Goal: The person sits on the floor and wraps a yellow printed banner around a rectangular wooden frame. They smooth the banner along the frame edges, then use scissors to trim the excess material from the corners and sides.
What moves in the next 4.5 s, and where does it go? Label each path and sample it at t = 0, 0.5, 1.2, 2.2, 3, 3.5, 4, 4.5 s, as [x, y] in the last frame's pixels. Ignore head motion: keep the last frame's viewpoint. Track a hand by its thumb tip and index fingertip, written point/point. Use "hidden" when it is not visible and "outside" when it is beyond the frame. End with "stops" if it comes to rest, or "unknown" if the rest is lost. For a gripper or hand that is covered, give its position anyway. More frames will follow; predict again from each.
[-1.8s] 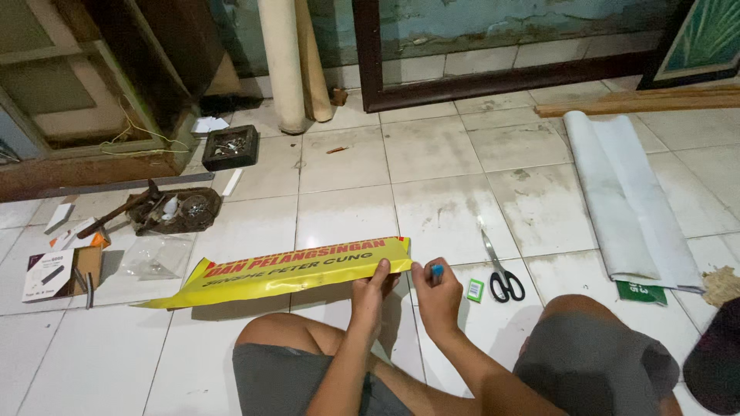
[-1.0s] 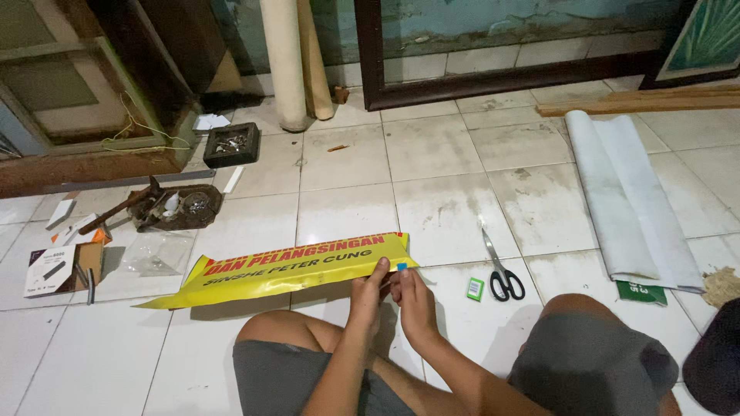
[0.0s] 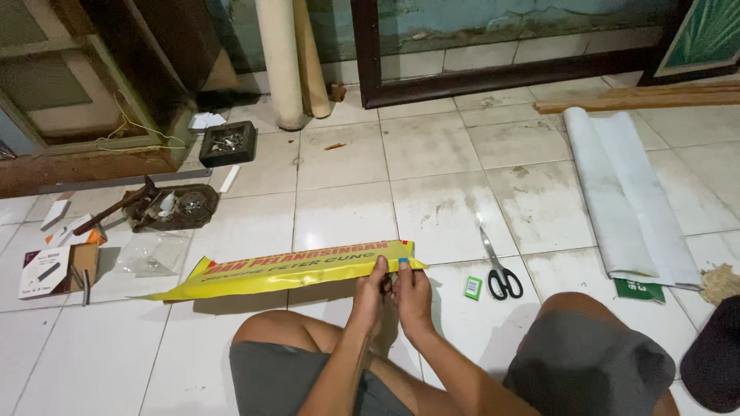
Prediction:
wooden frame wrapped in yellow banner: [298, 270] [298, 269] [292, 251] [375, 246] [411, 242] [406, 245] stops
blue and metal stapler: [402, 275] [445, 272] [413, 299] [485, 260] [415, 274] [412, 281] [399, 279] [395, 285]
left hand: [385, 257]/[391, 273] [379, 255]/[380, 268] [360, 244]/[379, 251] [330, 257]/[334, 267] [392, 263]/[393, 257] [398, 267]/[402, 267] [382, 258]/[389, 270] [383, 258]/[389, 268]
right hand: [407, 264]/[401, 280] [420, 258]/[433, 273] [399, 262]/[401, 265] [482, 226]/[483, 243] [393, 251]/[402, 272] [391, 263]/[398, 281] [404, 272]/[405, 279] [392, 266]/[387, 271]

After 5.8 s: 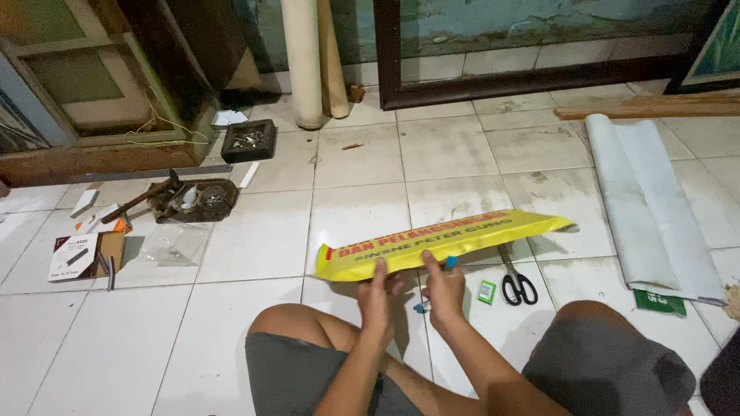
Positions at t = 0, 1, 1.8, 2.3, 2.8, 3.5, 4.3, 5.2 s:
wooden frame wrapped in yellow banner: [434, 244] [432, 232] [432, 233] [437, 234] [440, 230] [455, 219] [425, 213] [444, 195]
blue and metal stapler: [443, 275] [419, 281] [405, 300] [402, 298] [435, 265] [455, 263] [416, 276] [423, 272]
left hand: [389, 252]/[393, 261] [393, 255]/[389, 261] [387, 255]/[399, 279] [389, 254]/[395, 274] [389, 261]/[392, 252] [388, 266]/[397, 257] [392, 267]/[400, 256] [381, 260]/[389, 244]
right hand: [421, 253]/[430, 268] [396, 268]/[407, 284] [406, 253]/[407, 264] [402, 256]/[403, 268] [420, 245]/[423, 250] [447, 233]/[448, 247] [395, 258]/[411, 283] [398, 259]/[410, 271]

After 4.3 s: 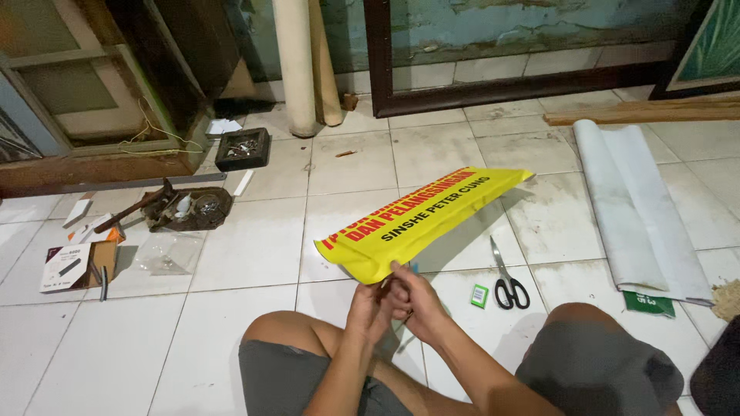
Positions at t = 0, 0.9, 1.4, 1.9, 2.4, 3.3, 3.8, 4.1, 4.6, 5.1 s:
wooden frame wrapped in yellow banner: [419, 217] [436, 199] [414, 218] [472, 211] [446, 232] [444, 230] [501, 257] [460, 249] [449, 233] [453, 232]
blue and metal stapler: [410, 280] [417, 275] [419, 272] [416, 275] [409, 285] [394, 300] [394, 301] [400, 307] [388, 274] [391, 282]
left hand: [387, 271]/[394, 261] [375, 264]/[383, 248] [380, 263]/[388, 249] [395, 282]/[393, 254] [372, 263]/[374, 260] [378, 267]/[385, 262] [376, 268]/[386, 262] [365, 262]/[377, 256] [374, 269]/[379, 262] [376, 275]/[378, 266]
right hand: [389, 262]/[405, 287] [392, 263]/[404, 275] [396, 262]/[407, 275] [393, 262]/[396, 267] [399, 278]/[408, 282] [395, 255]/[392, 268] [391, 264]/[386, 267] [396, 261]/[389, 269] [389, 256]/[392, 283] [389, 256]/[394, 276]

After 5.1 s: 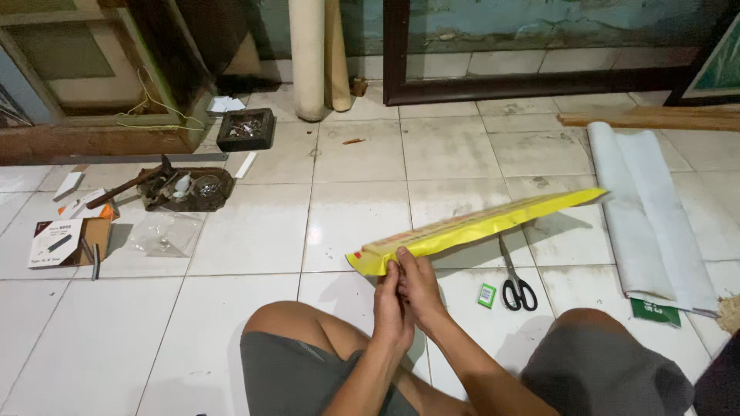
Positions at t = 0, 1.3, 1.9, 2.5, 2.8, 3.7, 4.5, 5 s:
wooden frame wrapped in yellow banner: [468, 229] [501, 243] [502, 249] [468, 224] [472, 224] [440, 217] [447, 215] [449, 213]
blue and metal stapler: [401, 277] [409, 260] [426, 263] [433, 268] [436, 270] [427, 276] [446, 304] [431, 298]
left hand: [385, 269]/[386, 259] [386, 262]/[398, 262] [382, 260]/[405, 259] [391, 263]/[401, 278] [359, 261]/[410, 248] [403, 255]/[402, 271] [408, 255]/[415, 276] [400, 256]/[415, 278]
right hand: [400, 251]/[404, 272] [405, 273]/[406, 258] [415, 270]/[418, 268] [419, 255]/[417, 268] [416, 255]/[416, 268] [425, 250]/[426, 283] [410, 254]/[429, 260] [399, 251]/[406, 266]

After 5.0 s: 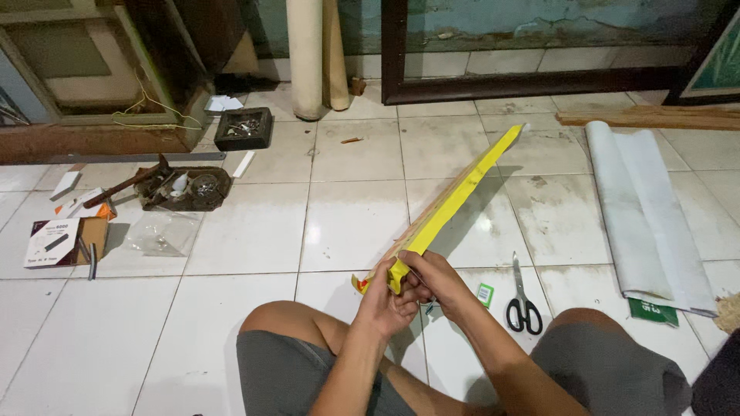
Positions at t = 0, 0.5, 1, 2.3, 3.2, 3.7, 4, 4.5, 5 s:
blue and metal stapler: [428, 298] [426, 295] [454, 245] [437, 239] [415, 275] [413, 270] [441, 248] [419, 275] [420, 276]
left hand: [397, 256]/[413, 278] [396, 254]/[413, 274] [390, 252]/[393, 275] [389, 253]/[390, 277] [391, 255]/[403, 275] [391, 257]/[401, 275] [391, 255]/[394, 278] [398, 264]/[402, 284] [399, 264]/[400, 278]
right hand: [397, 251]/[403, 265] [395, 251]/[400, 263] [423, 244]/[444, 239] [413, 231]/[415, 243] [398, 251]/[402, 265] [400, 255]/[404, 266] [413, 242]/[432, 250] [427, 274]/[416, 265] [421, 277]/[416, 263]

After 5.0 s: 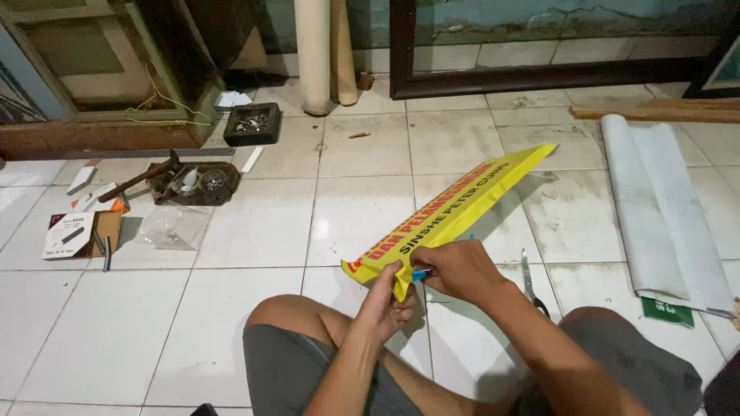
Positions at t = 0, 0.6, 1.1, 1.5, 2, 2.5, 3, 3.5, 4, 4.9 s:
wooden frame wrapped in yellow banner: [449, 214] [445, 216] [438, 217] [446, 213] [471, 209] [462, 190] [471, 197] [480, 202] [482, 201] [488, 205]
blue and metal stapler: [423, 274] [430, 272] [439, 272] [436, 266] [436, 264] [425, 260] [441, 229] [415, 244] hidden hidden
left hand: [403, 262]/[404, 276] [405, 260]/[408, 268] [393, 249]/[398, 271] [402, 250]/[408, 271] [379, 256]/[386, 283] [408, 246]/[406, 249] [415, 257]/[407, 253] [413, 255]/[405, 249] [411, 255]/[404, 236] [414, 256]/[407, 240]
right hand: [424, 275]/[419, 261] [424, 274]/[424, 261] [417, 264]/[425, 289] [407, 250]/[421, 280] [414, 249]/[435, 261] [407, 239]/[409, 251] [441, 235]/[444, 230] [423, 255]/[413, 241] [423, 255]/[409, 241] [423, 261]/[417, 249]

